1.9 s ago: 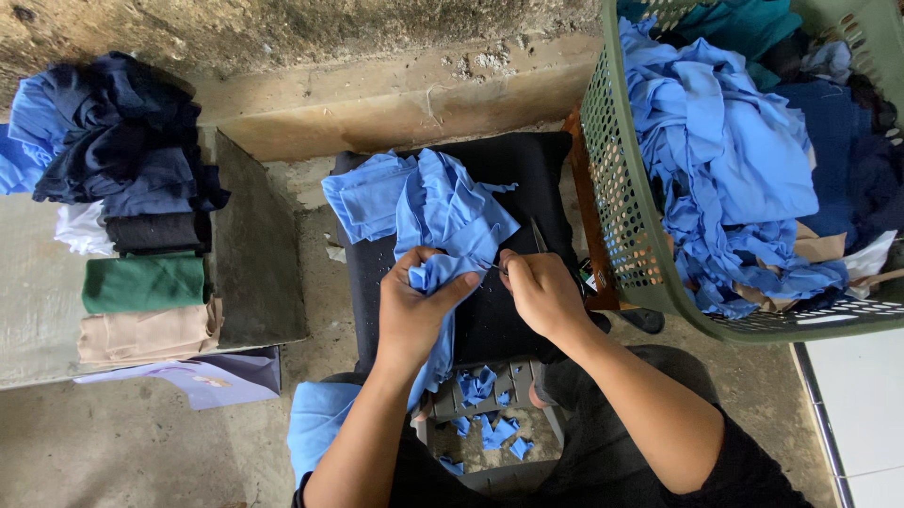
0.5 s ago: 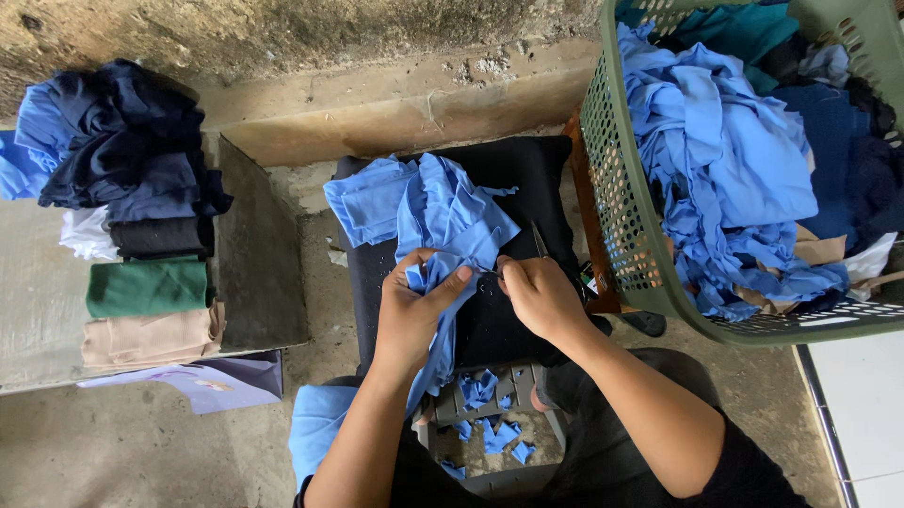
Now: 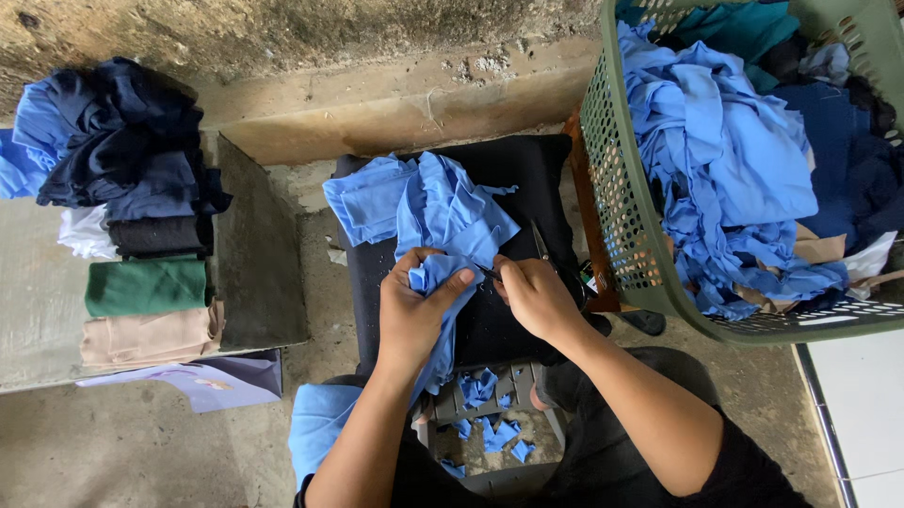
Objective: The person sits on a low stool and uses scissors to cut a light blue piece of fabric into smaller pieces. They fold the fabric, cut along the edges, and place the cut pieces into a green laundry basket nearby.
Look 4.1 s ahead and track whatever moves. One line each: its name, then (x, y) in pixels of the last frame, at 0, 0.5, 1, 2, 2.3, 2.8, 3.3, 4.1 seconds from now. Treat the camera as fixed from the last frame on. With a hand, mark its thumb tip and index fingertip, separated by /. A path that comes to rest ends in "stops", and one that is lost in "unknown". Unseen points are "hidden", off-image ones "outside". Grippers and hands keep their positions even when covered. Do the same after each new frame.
left hand: (472, 271)/(449, 268) (482, 281)/(463, 268) (474, 272)/(453, 269) (485, 280)/(465, 270) (484, 282)/(464, 272) (482, 280)/(464, 270) (481, 280)/(465, 271) (466, 274)/(466, 278)

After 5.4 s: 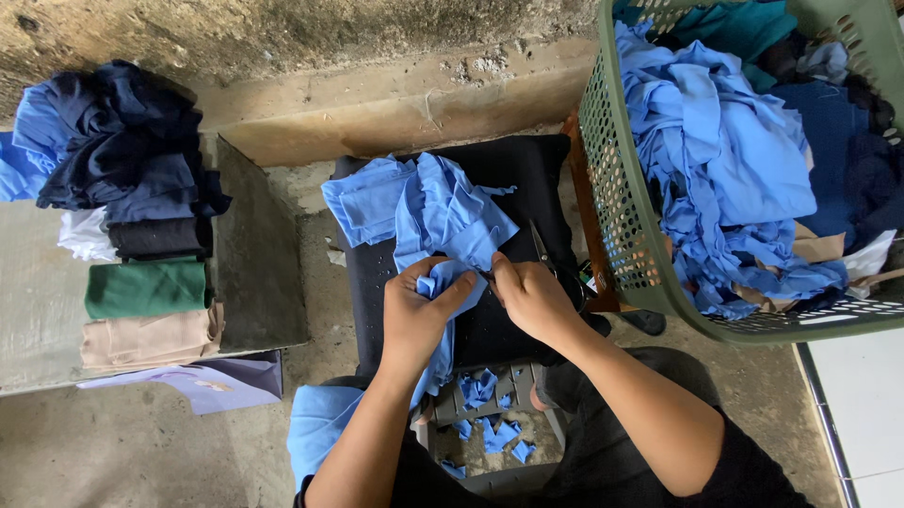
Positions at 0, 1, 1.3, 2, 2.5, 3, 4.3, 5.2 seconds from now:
long light blue fabric piece: (452, 308) (451, 308) (451, 308) (454, 309) (455, 310) (455, 311) (425, 324) (426, 320)
small thread snips: (489, 275) (488, 275) (488, 275) (488, 275) (489, 275) (489, 276) (549, 244) (544, 237)
left hand: (468, 277)/(466, 275) (468, 278)/(466, 274) (470, 276)/(466, 273) (470, 279)/(466, 277) (475, 281)/(471, 279) (474, 283)/(471, 280) (424, 255)/(422, 261) (386, 237)/(422, 253)
right hand: (497, 263)/(508, 313) (494, 261)/(508, 310) (495, 263)/(508, 313) (497, 264)/(508, 311) (499, 267)/(512, 309) (496, 265)/(513, 307) (487, 264)/(543, 277) (500, 260)/(542, 276)

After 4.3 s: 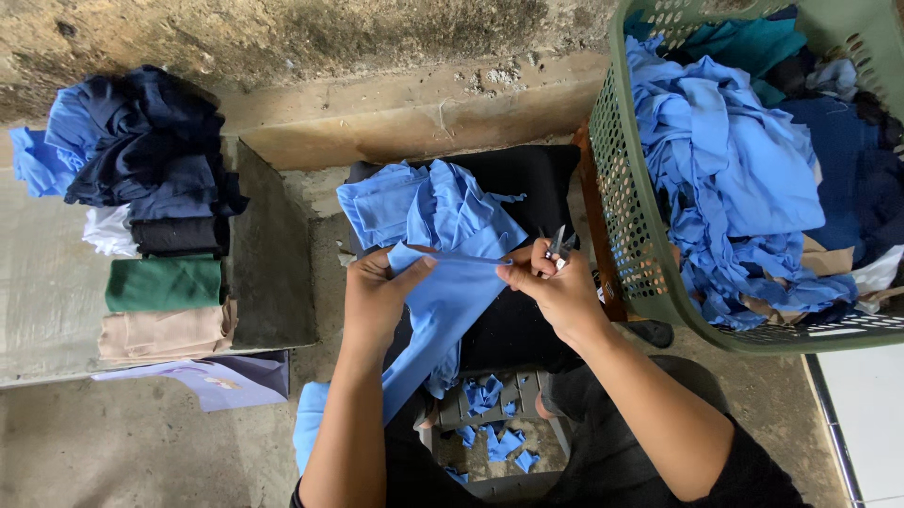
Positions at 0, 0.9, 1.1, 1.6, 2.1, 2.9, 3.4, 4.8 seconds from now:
long light blue fabric piece: (435, 322) (436, 318) (444, 327) (442, 339) (428, 345) (422, 345) (436, 345) (408, 358)
small thread snips: (558, 247) (553, 241) (566, 252) (569, 240) (596, 228) (595, 225) (583, 228) (613, 243)
left hand: (435, 255)/(434, 260) (401, 235)/(434, 252) (452, 255)/(463, 267) (483, 292)/(463, 270) (437, 317)/(433, 310) (417, 318)/(429, 296) (477, 287)/(463, 256) (372, 412)/(357, 407)
right hand: (496, 265)/(551, 279) (509, 262)/(550, 279) (524, 235)/(552, 265) (515, 246)/(554, 265) (548, 223)/(580, 245) (544, 228)/(579, 247) (530, 237)/(567, 251) (571, 223)/(608, 264)

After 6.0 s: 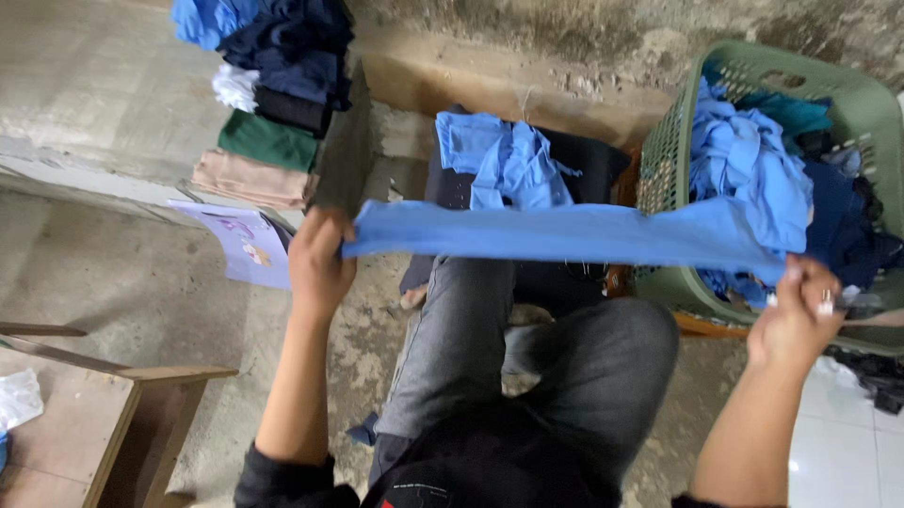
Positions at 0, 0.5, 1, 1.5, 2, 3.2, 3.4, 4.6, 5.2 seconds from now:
long light blue fabric piece: (558, 234) (496, 315) (507, 317) (501, 310) (506, 300) (499, 318) (513, 279) (548, 309) (447, 259)
small thread snips: (833, 302) (705, 424) (701, 401) (672, 352) (632, 288) (555, 250) stops
left hand: (339, 250)/(346, 240) (344, 345)/(366, 314) (357, 353)/(362, 337) (435, 385)/(442, 356) (410, 281)/(396, 254) (357, 272)/(351, 275) (336, 237)/(342, 228) (477, 296)/(471, 272) (514, 338)/(518, 321)
right hand: (788, 270)/(800, 277) (676, 398)/(678, 404) (681, 381)/(688, 391) (652, 332)/(669, 338) (612, 278)/(631, 291) (674, 355)/(681, 357) (728, 344)/(747, 337) (738, 370)/(733, 371) (484, 229)/(453, 224)

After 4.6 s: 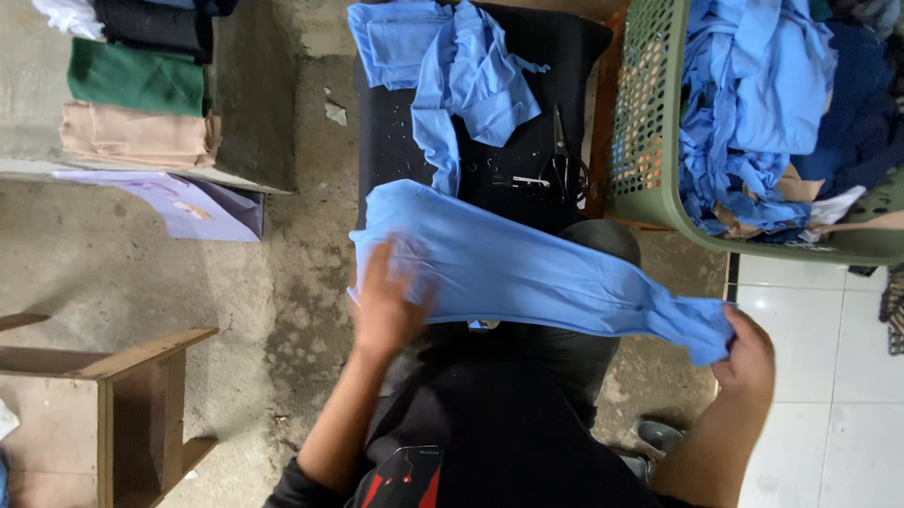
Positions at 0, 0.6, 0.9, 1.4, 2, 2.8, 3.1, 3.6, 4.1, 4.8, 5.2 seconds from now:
long light blue fabric piece: (516, 275) (383, 252) (404, 250) (407, 252) (536, 218) (546, 227) (543, 216) (546, 237) (480, 162) (421, 306) (412, 305)
left hand: (431, 278)/(419, 253) (482, 306)/(485, 286) (471, 300)/(473, 274) (504, 284)/(456, 253) (504, 210)/(495, 182) (486, 204)/(490, 203) (478, 192)/(482, 190) (488, 244)/(455, 191) (405, 91)/(419, 81) (385, 420)/(392, 402) (398, 416)/(410, 401)
right hand: (724, 307)/(718, 304) (413, 234)/(378, 220) (480, 207)/(468, 191) (466, 230)/(474, 226) (591, 195)/(612, 175) (593, 212)/(605, 183) (577, 234)/(587, 198) (595, 215)/(610, 215) (541, 143)/(546, 123) (490, 390)/(478, 380) (434, 281)/(430, 276)

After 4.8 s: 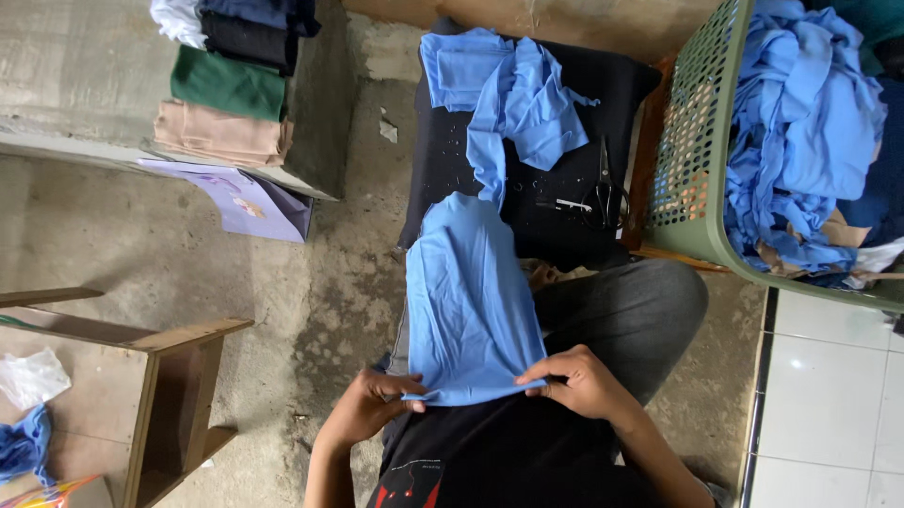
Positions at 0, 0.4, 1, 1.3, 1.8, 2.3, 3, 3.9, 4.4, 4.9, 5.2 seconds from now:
long light blue fabric piece: (469, 303) (463, 300) (454, 305) (458, 290) (464, 282) (485, 204) (458, 274) (457, 309) (449, 273) (451, 259) (446, 258)
left hand: (424, 408)/(431, 393) (439, 404)/(451, 391) (436, 419)/(442, 410) (435, 387)/(445, 377) (435, 362)/(436, 360) (437, 183)/(365, 79) (414, 356)/(415, 327) (421, 417)/(413, 420) (400, 270)/(400, 271) (397, 214)/(386, 205) (455, 248)/(452, 211)
right hand: (527, 391)/(516, 380) (483, 281)/(479, 276) (477, 210)/(482, 210) (501, 255)/(510, 237) (529, 353)/(522, 352) (551, 167)/(576, 134) (521, 352)/(516, 337) (523, 398)/(513, 393) (507, 260)/(508, 253) (497, 201)/(498, 192) (463, 234)/(454, 201)

